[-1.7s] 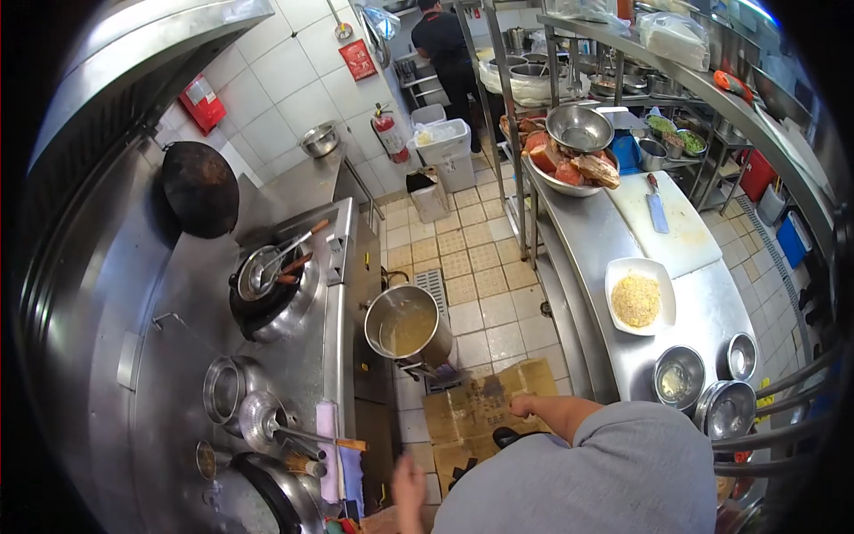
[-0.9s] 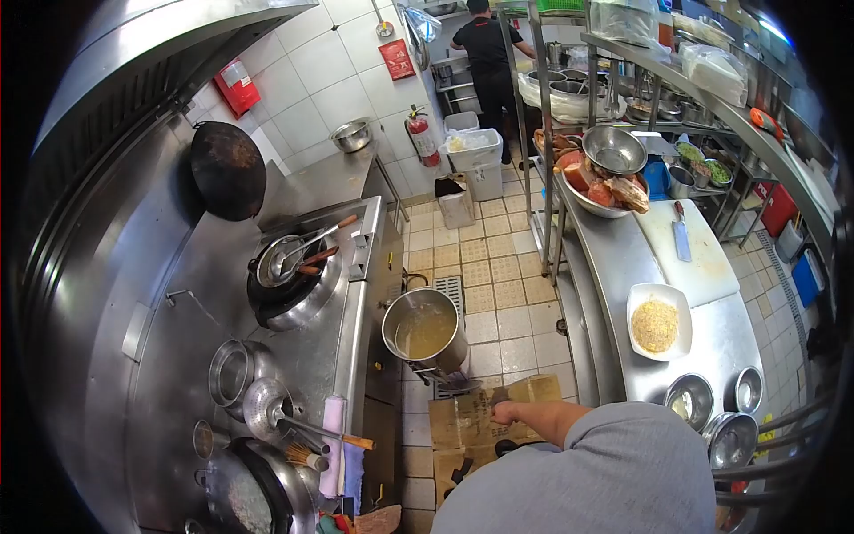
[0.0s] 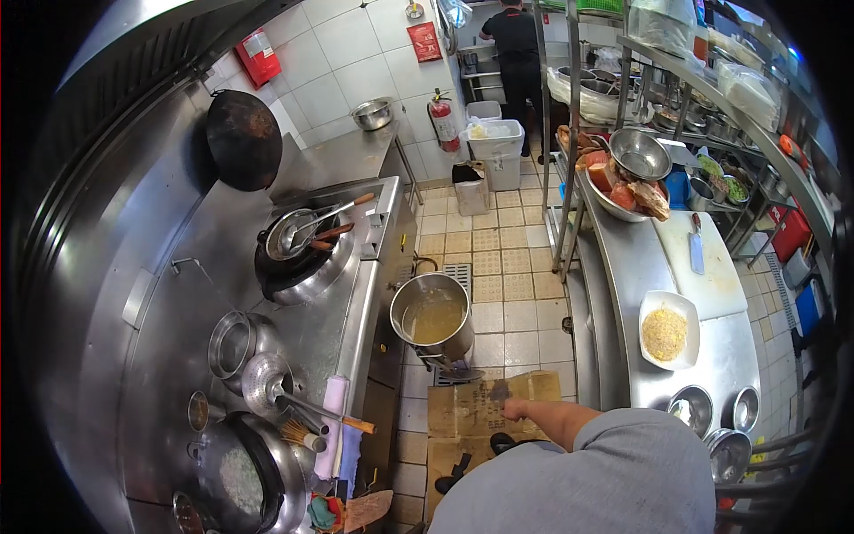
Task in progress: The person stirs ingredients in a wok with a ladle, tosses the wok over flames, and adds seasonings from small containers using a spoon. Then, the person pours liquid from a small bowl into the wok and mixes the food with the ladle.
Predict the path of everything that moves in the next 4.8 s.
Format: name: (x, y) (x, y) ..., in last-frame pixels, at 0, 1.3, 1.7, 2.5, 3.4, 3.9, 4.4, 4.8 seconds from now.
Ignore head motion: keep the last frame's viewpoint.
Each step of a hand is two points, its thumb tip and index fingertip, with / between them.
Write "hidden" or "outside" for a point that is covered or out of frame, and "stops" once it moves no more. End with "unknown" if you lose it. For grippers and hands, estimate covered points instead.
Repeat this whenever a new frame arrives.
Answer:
left hand: (442, 473)/(445, 475) (434, 518)/(440, 523) (443, 507)/(446, 506) (441, 523)/(442, 523) (275, 522)/(276, 524) (262, 497)/(267, 503) (272, 507)/(254, 502) (279, 509)/(255, 501)
right hand: (503, 418)/(510, 418) (512, 410)/(518, 413) (514, 416)/(515, 416) (470, 428)/(475, 429) (405, 456)/(413, 452) (426, 434)/(432, 432) (414, 450)/(422, 449) (428, 453)/(432, 449)

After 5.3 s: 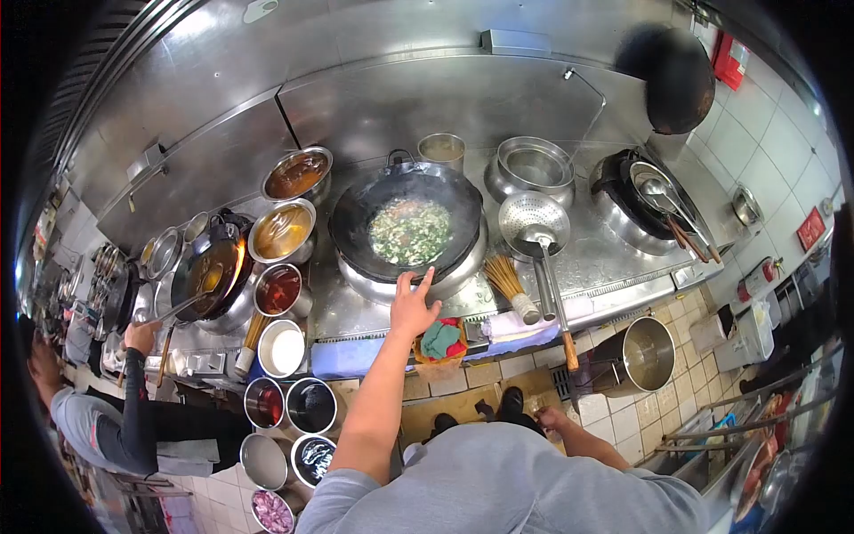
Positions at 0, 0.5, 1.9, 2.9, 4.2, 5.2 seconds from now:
long steel ladle with wooden grip: (554, 294) (554, 294) (554, 294) (554, 294) (478, 276) (555, 178)
left hand: (437, 303)/(433, 268) (436, 305)/(432, 269) (434, 306)/(433, 268) (435, 276)/(426, 281) (439, 406)/(438, 405) (430, 417)/(427, 418)
right hand: (533, 414)/(535, 418) (534, 410)/(534, 416) (471, 390)/(474, 384) (557, 402)/(556, 402) (540, 321)/(533, 299) (561, 202)/(560, 202)

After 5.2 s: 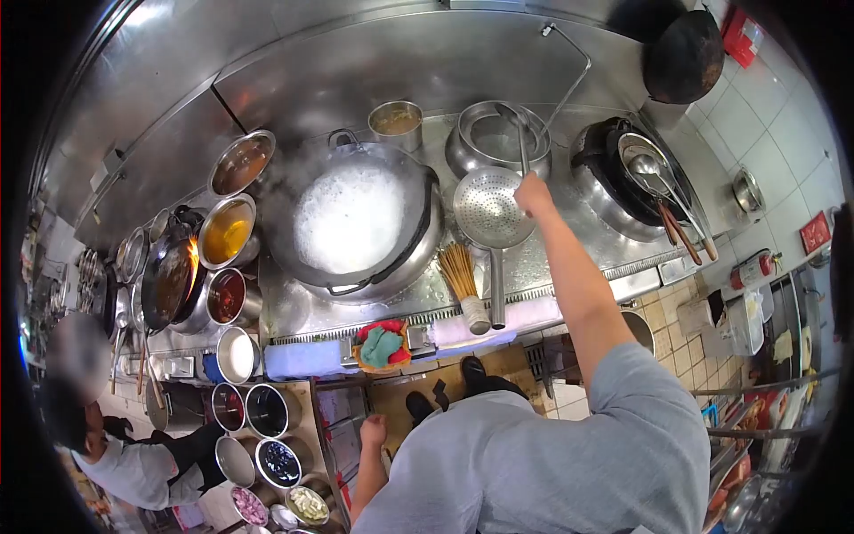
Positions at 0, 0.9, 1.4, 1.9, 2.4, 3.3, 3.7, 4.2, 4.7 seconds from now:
black wok with loop handles: (350, 216) (350, 216) (350, 216) (350, 216) (351, 213) (366, 233) (387, 224) (402, 214) (409, 194)
long steel ladle with wooden grip: (523, 154) (468, 203) (390, 264) (426, 229) (449, 278) (418, 284) (415, 282) (433, 260) (441, 237)
green cloth: (380, 347) (370, 372) (357, 451) (345, 366) (337, 293) (359, 326) (392, 318) (397, 291) (396, 267)
left hand: (384, 416)/(381, 415) (376, 375)/(373, 363) (365, 446)/(361, 443) (342, 355)/(351, 353) (337, 269)/(346, 280) (363, 311)/(365, 315) (394, 304)/(398, 308) (404, 277)/(402, 281) (406, 254)/(404, 259)
right hand: (525, 188)/(525, 186) (513, 222)/(486, 222) (436, 289)/(427, 291) (436, 290)/(442, 263) (460, 389)/(471, 351) (462, 366)/(459, 340) (472, 351)/(464, 321) (480, 333)/(473, 302) (481, 322)/(477, 291)

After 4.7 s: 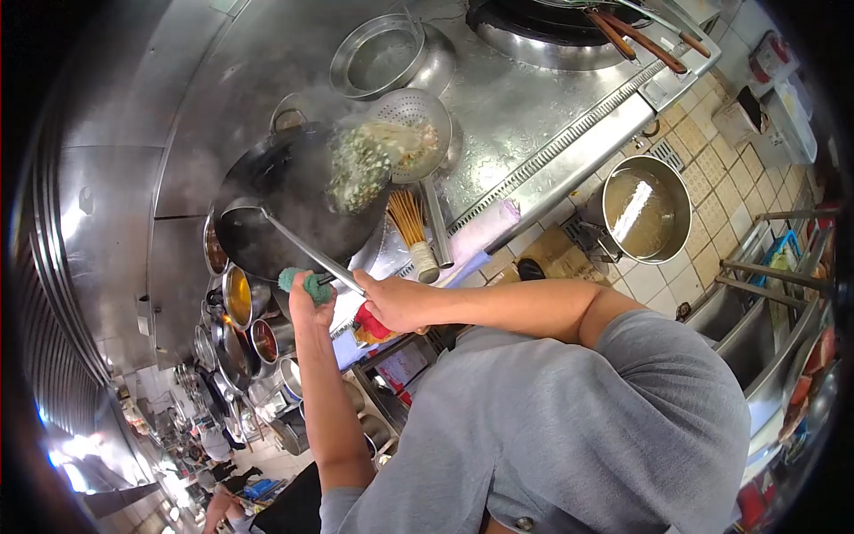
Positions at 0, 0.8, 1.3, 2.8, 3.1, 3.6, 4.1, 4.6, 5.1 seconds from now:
black wok with loop handles: (302, 200) (281, 155) (276, 220) (253, 288) (253, 288) (276, 251) (298, 226) stops
long steel ladle with wooden grip: (307, 250) (321, 188) (466, 116) (236, 337) (230, 326) (294, 264) (287, 253) (336, 205) (417, 151)
green cloth: (306, 284) (263, 258) (287, 305) (359, 314) (368, 323) stops
left hand: (306, 269)/(308, 274) (276, 261)/(260, 252) (288, 298)/(287, 299) (350, 341)/(328, 327) (320, 321)/(299, 312) (310, 299)/(313, 295) (395, 337)/(397, 327) (470, 312)/(455, 293) (445, 230)/(427, 215)
right hand: (372, 306)/(364, 272) (378, 287)/(376, 242) (565, 116)/(539, 101) (255, 340)/(257, 338) (252, 325)/(251, 327) (336, 310)/(337, 283) (334, 295)/(335, 274) (396, 276)/(389, 250) (490, 241)/(479, 213)

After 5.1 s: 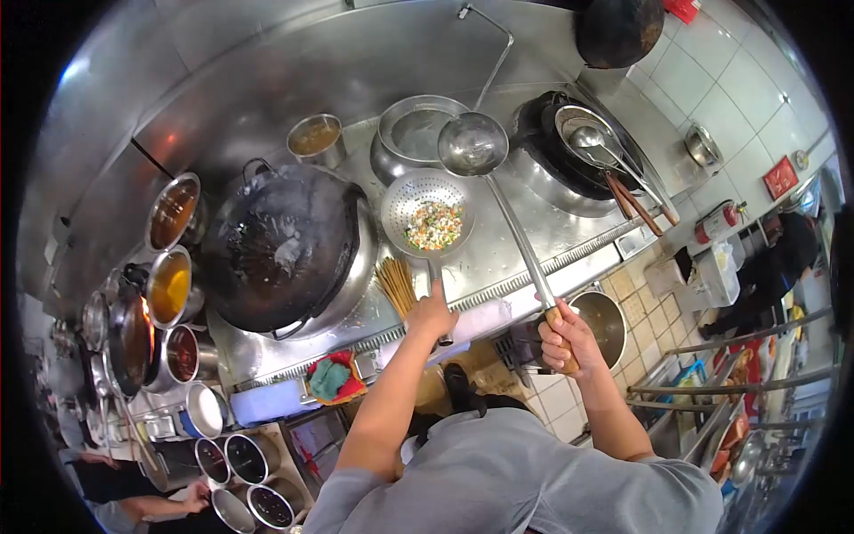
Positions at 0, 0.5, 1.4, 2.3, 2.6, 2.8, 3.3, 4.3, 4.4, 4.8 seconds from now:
long steel ladle with wooden grip: (515, 234) (551, 234) (497, 234) (298, 275) (270, 278) (309, 255) (429, 173) (533, 173) (522, 168) (463, 155)
perforated steel strainer with handle: (427, 215) (443, 241) (244, 229) (222, 236) (211, 223) (192, 241) (216, 221) (434, 183) (442, 183) (423, 215)
left hand: (453, 310)/(438, 291) (450, 328)/(455, 327) (264, 348)/(239, 322) (249, 350)/(246, 349) (227, 351)/(226, 350) (212, 368)/(209, 360) (239, 368)/(224, 342) (399, 201)/(413, 193) (398, 216)/(412, 200) (404, 323)/(403, 313)
right hand: (557, 319)/(542, 298) (565, 312)/(568, 285) (529, 321)/(530, 290) (366, 333)/(356, 298) (353, 333)/(338, 302) (401, 293)/(379, 268) (489, 239)/(483, 216) (568, 218)/(558, 212) (557, 217)/(548, 201) (471, 173)/(473, 172)

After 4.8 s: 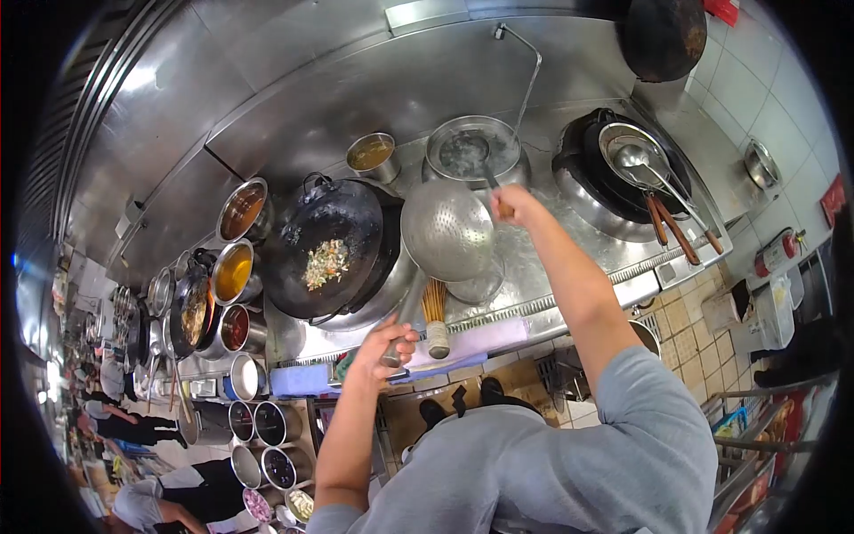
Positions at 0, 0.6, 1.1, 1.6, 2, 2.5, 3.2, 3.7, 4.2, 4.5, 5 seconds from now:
long steel ladle with wooden grip: (488, 176) (553, 243) (554, 277) (516, 287) (514, 233) (349, 313) (250, 429) (238, 413) (329, 303) (334, 314) (314, 304)
perforated steel strainer with handle: (447, 231) (484, 211) (513, 229) (469, 218) (467, 274) (469, 232) stops
left hand: (404, 323)/(408, 315) (471, 247)/(470, 251) (482, 289)/(483, 295) (471, 315)/(467, 308) (457, 353)/(461, 359) (464, 390)/(466, 389) (392, 500)/(399, 499) (351, 449)/(355, 447) (309, 340)/(310, 334) (334, 313)/(335, 314) (341, 336)/(340, 342)
right hand: (496, 193)/(497, 193) (573, 268)/(572, 272) (550, 340)/(553, 322) (551, 369)/(556, 336) (550, 329)/(554, 299) (433, 366)/(423, 337) (282, 435)/(269, 419) (267, 413)/(264, 417) (349, 355)/(360, 334) (396, 385)/(387, 351) (364, 347)/(350, 324)

